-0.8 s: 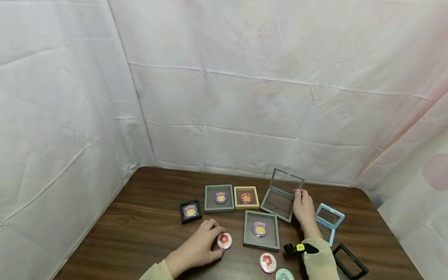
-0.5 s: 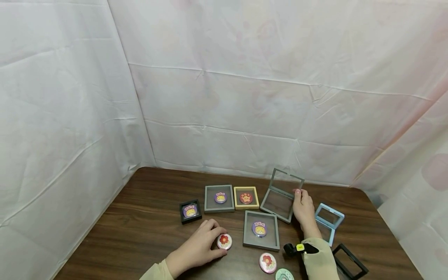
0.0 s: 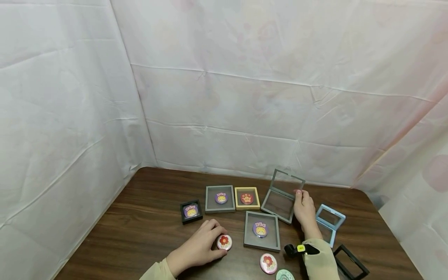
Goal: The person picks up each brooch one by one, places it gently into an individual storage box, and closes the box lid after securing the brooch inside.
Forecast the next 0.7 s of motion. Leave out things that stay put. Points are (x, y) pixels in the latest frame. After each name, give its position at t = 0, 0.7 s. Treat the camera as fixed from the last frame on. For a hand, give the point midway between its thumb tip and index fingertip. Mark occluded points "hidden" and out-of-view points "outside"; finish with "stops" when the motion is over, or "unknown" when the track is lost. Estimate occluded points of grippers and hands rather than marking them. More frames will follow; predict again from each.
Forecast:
white brooch with red flower: (225, 242) (230, 230)
left hand: (226, 247) (231, 236)

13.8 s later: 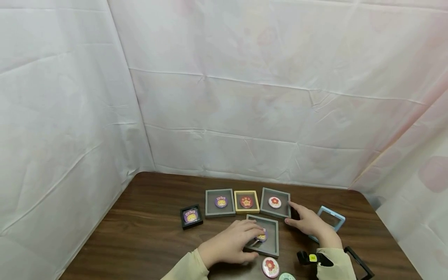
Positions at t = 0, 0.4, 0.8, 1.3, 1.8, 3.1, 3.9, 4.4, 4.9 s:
light blue hinged display box: (328, 223) (328, 223) (328, 223) (326, 227) (321, 227) (298, 230) stops
left hand: (261, 247) (263, 253) (267, 258) (272, 267) (272, 269) (269, 279) (265, 275) stops
right hand: (287, 212) (293, 212) (312, 209) (334, 216) (330, 225) (307, 227) (304, 228) stops

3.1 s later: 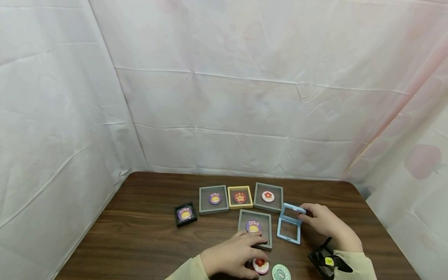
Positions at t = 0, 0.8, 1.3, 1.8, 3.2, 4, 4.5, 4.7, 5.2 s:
pink-edged brooch with red flower: (260, 264) (259, 265) (259, 265) (259, 264) (257, 260) (258, 258) (265, 243) (270, 239) (279, 229)
left hand: (263, 272) (259, 267) (260, 268) (260, 268) (257, 265) (260, 262) (265, 248) (270, 243) (281, 234)

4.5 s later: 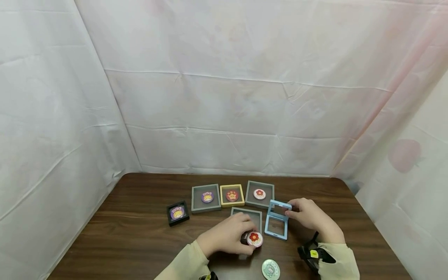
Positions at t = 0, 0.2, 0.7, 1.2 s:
pink-edged brooch with red flower: (255, 239) (260, 234) (270, 225) (276, 225)
left hand: (255, 244) (260, 239) (271, 229) (274, 229)

